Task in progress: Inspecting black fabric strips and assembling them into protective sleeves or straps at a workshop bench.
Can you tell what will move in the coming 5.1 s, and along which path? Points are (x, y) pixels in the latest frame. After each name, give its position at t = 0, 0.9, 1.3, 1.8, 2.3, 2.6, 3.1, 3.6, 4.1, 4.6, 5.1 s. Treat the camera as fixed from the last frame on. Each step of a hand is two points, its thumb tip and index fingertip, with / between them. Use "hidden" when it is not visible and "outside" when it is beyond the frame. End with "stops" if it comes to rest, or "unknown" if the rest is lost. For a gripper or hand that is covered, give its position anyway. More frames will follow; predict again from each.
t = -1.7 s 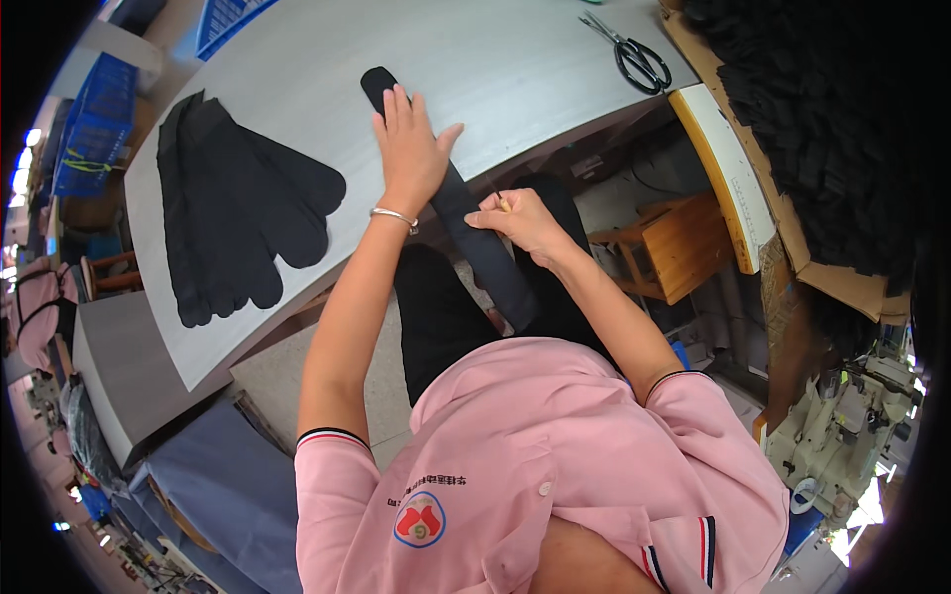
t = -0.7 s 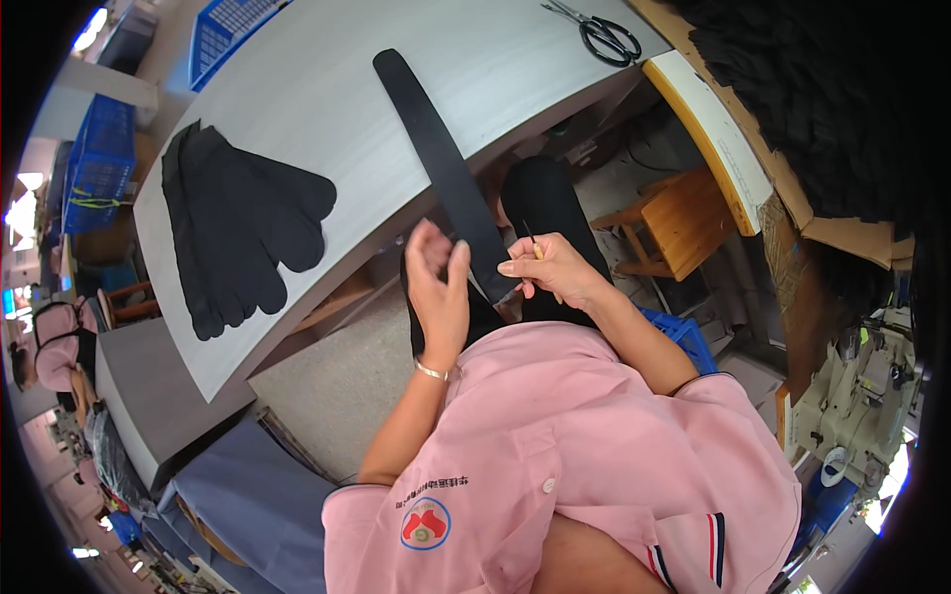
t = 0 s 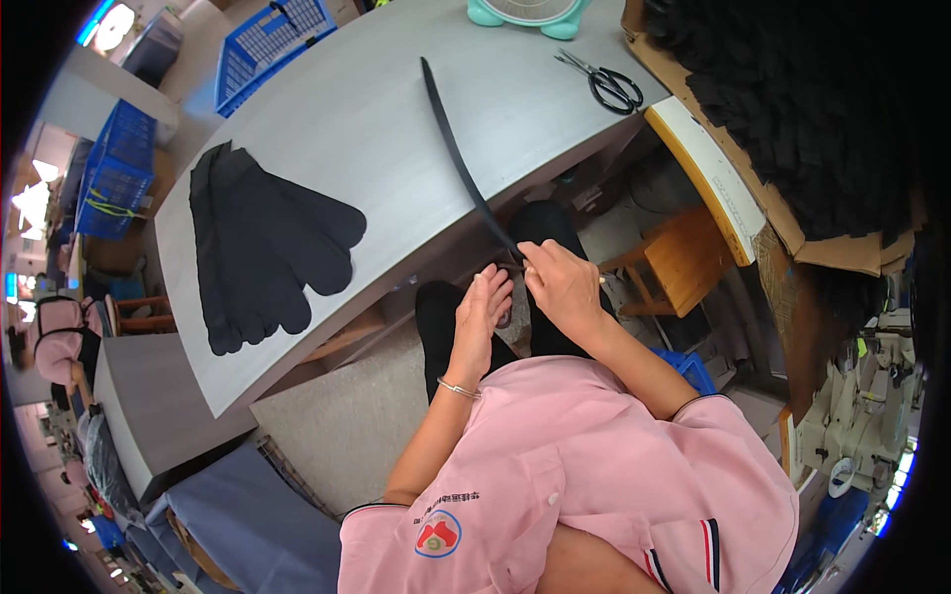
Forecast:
padded black fabric strap: (461, 166) (415, 207) (434, 204) (452, 208) (447, 222) (454, 228) (453, 181) (473, 208) (680, 273) (664, 427) hidden
wooden-handled awl: (594, 278) (529, 259) (548, 265) (552, 266) (550, 286) (554, 293) (543, 250) (569, 269) (681, 372) hidden hidden
left hand: (476, 276)/(495, 270) (489, 249)/(503, 244) (480, 250)/(481, 250) (496, 258)/(498, 259) (500, 245)/(495, 248) (485, 242)/(487, 246) (516, 206)/(483, 171) (437, 127)/(403, 110) (402, 117)/(380, 110) (399, 135)/(374, 123) (309, 221)/(278, 215)
right hand: (527, 273)/(526, 249) (505, 263)/(509, 272) (520, 273)/(527, 278) (526, 273)/(532, 282) (526, 293)/(536, 305) (530, 301)/(535, 309) (520, 254)/(534, 270) (551, 273)/(554, 283) (671, 366)/(678, 357) (634, 468)/(640, 465) (641, 333)/(649, 323)

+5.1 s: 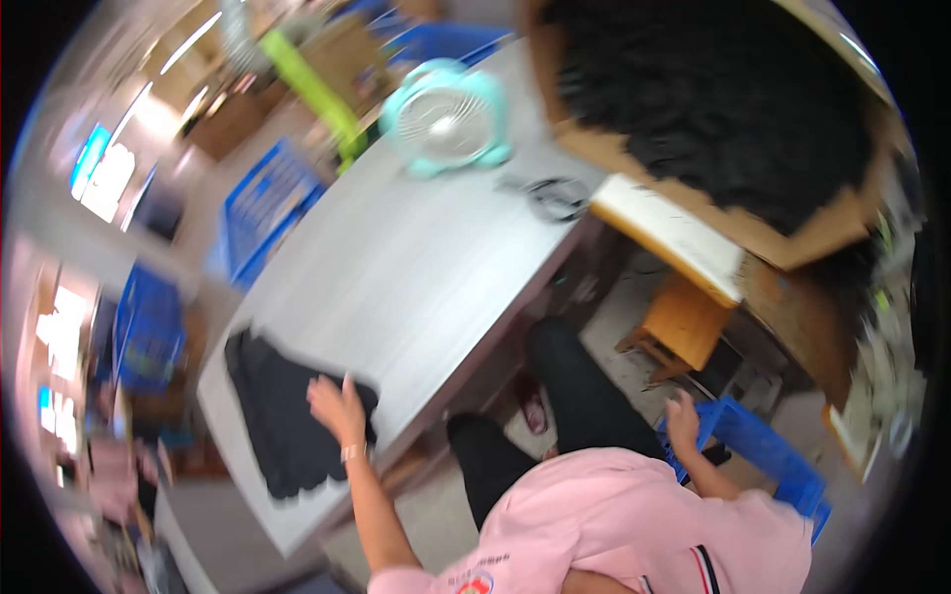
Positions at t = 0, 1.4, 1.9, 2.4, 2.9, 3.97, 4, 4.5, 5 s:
gray foam strip: hidden hidden (696, 130) (503, 337) (531, 348) (551, 367) (553, 367) (589, 376) (614, 381)
flat black fabric sleeve: (302, 376) (371, 311) (375, 318) (386, 320) (386, 320) (386, 320) (386, 320) (385, 310) (417, 289)
flat black fabric sleeve: (297, 398) (361, 329) (367, 339) (381, 348) (381, 348) (371, 344) (372, 343) (374, 340) (391, 341)
flat black fabric sleeve: hidden (334, 350) (340, 373) stops
left hand: (347, 380)/(320, 378) (419, 326)/(389, 317) (412, 332)/(384, 321) (513, 364)/(501, 348) (561, 382)/(551, 378) (424, 386)/(424, 383) (423, 385)/(423, 383) (390, 340)/(394, 339) (451, 314)/(429, 301)
right hand: (670, 404)/(676, 391) (783, 83)/(789, 62) (658, 246)/(657, 225) (587, 422)/(574, 427) (508, 308)/(508, 288) (500, 334)/(500, 319) (503, 335)/(504, 320) (548, 347)/(549, 333) (577, 347)/(578, 335)

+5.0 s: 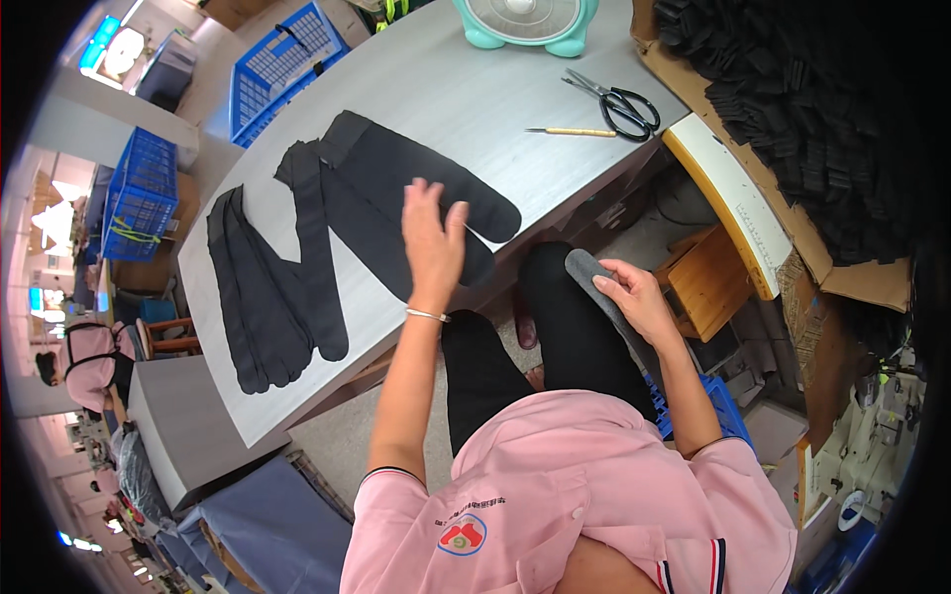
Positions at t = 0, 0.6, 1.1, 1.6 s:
gray foam strip: (627, 330) (619, 337) (608, 294) (660, 317)
flat black fabric sleeve: (421, 169) (421, 169) (442, 177) (448, 190)
flat black fabric sleeve: (315, 255) (319, 260) (341, 260) (341, 260)
left hand: (461, 209)/(436, 188) (408, 263)/(380, 235) (505, 248)/(504, 236) (471, 260)/(469, 254)
right hand: (598, 281)/(599, 267) (589, 289)/(591, 279) (604, 296)/(601, 285) (573, 291)/(562, 267)

